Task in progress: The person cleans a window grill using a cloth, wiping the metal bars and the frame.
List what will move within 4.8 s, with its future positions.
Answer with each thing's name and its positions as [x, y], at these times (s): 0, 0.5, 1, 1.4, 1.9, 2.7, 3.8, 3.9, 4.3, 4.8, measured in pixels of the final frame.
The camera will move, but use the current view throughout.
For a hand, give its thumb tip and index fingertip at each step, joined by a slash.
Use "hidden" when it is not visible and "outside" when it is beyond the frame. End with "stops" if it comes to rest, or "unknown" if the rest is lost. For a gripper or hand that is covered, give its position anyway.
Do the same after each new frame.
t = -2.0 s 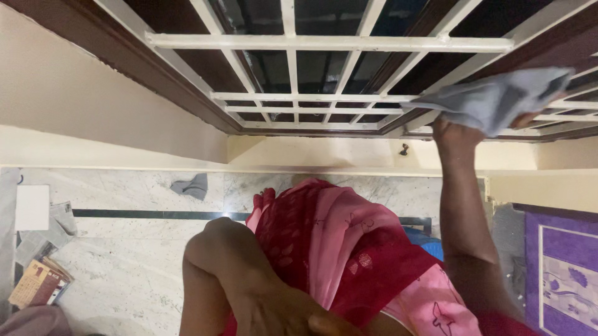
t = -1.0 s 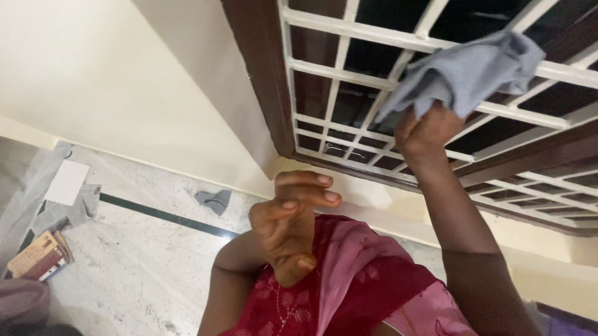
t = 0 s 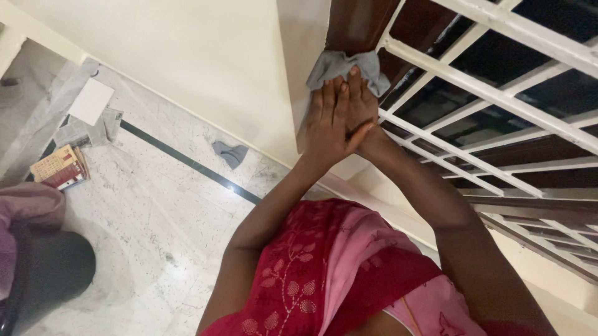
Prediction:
grey-blue cleaning cloth: [348, 69] [328, 128] [344, 140] [387, 160] [417, 186] outside [420, 169] [419, 166] [498, 137] outside
left hand: [371, 124]/[342, 86] [337, 148]/[318, 125] [336, 153]/[330, 138] [371, 172]/[369, 154] [403, 201]/[406, 175] [570, 105]/outside [396, 191]/[407, 167] [398, 190]/[409, 166] [450, 156]/[466, 132] outside
right hand: [332, 101]/[331, 81] [334, 144]/[325, 132] [350, 164]/[347, 154] [387, 181]/[382, 166] [415, 203]/[413, 184] [569, 105]/outside [403, 189]/[412, 172] [409, 186]/[414, 171] [467, 151]/[478, 133] outside

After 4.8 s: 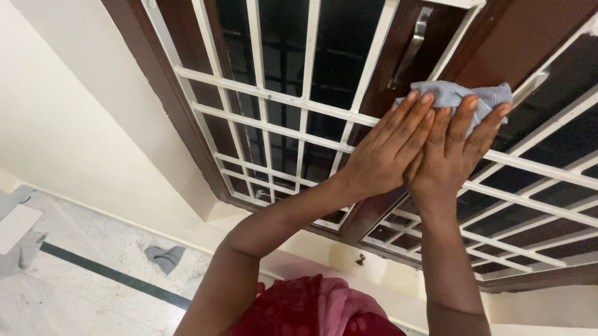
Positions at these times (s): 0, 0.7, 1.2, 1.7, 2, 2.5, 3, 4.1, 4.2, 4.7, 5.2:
grey-blue cleaning cloth: [458, 98] [398, 181] [467, 145] [360, 121] [293, 104] [295, 128] [405, 157] [411, 138] [407, 139] [379, 140] [360, 148]
left hand: [418, 147]/[427, 111] [384, 211]/[393, 191] [423, 163]/[437, 148] [327, 141]/[331, 121] [272, 137]/[273, 113] [283, 145]/[287, 128] [386, 174]/[398, 161] [397, 160]/[402, 144] [395, 154]/[401, 137] [374, 162]/[369, 151] [346, 163]/[352, 150]
right hand: [424, 136]/[441, 108] [388, 207]/[399, 187] [431, 153]/[449, 137] [335, 132]/[340, 117] [281, 123]/[276, 105] [297, 149]/[291, 132] [404, 174]/[404, 165] [412, 156]/[426, 146] [409, 153]/[421, 146] [388, 157]/[392, 152] [364, 159]/[365, 152]

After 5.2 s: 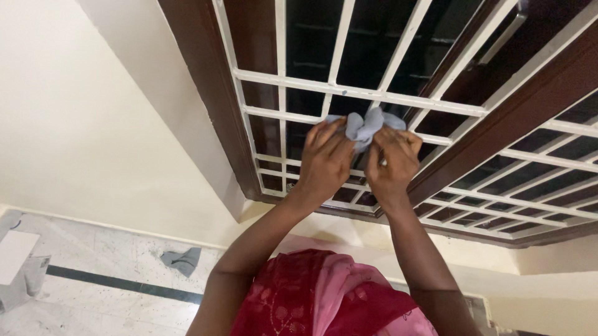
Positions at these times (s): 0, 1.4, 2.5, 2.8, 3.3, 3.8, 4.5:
grey-blue cleaning cloth: [366, 126] [279, 138] [429, 131] [482, 141] [385, 104] [255, 88] [395, 112]
left hand: [353, 144]/[358, 130] [275, 155]/[272, 135] [415, 148]/[420, 138] [464, 159]/[469, 152] [351, 109]/[359, 92] [243, 105]/[240, 83] [377, 117]/[382, 106]
right hand: [372, 137]/[372, 130] [293, 156]/[286, 142] [435, 149]/[432, 143] [497, 145]/[498, 140] [398, 108]/[398, 103] [276, 96]/[272, 82] [409, 116]/[409, 113]

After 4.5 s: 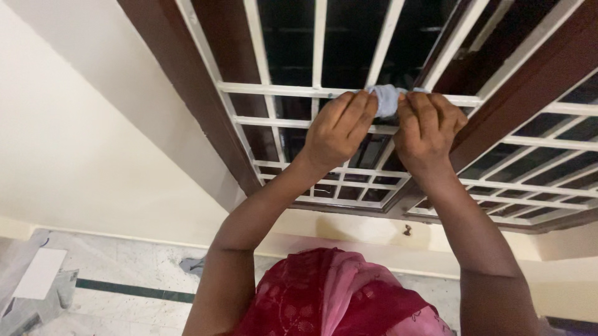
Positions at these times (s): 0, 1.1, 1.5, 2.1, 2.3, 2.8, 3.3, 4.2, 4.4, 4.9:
grey-blue cleaning cloth: [386, 99] [420, 120] [405, 100] [357, 106] [350, 130] [313, 111] [270, 107] [350, 124] [390, 142] [377, 157]
left hand: [367, 106]/[370, 95] [413, 149]/[410, 143] [394, 134]/[397, 111] [354, 127]/[345, 99] [343, 149]/[343, 131] [303, 127]/[304, 108] [264, 122]/[261, 109] [339, 144]/[342, 130] [387, 156]/[382, 147] [373, 174]/[378, 165]
right hand: [401, 102]/[401, 98] [448, 136]/[448, 126] [416, 124]/[415, 120] [370, 119]/[370, 106] [369, 132]/[363, 128] [324, 131]/[324, 126] [287, 124]/[282, 116] [381, 145]/[371, 132] [414, 150]/[416, 141] [387, 167]/[392, 160]

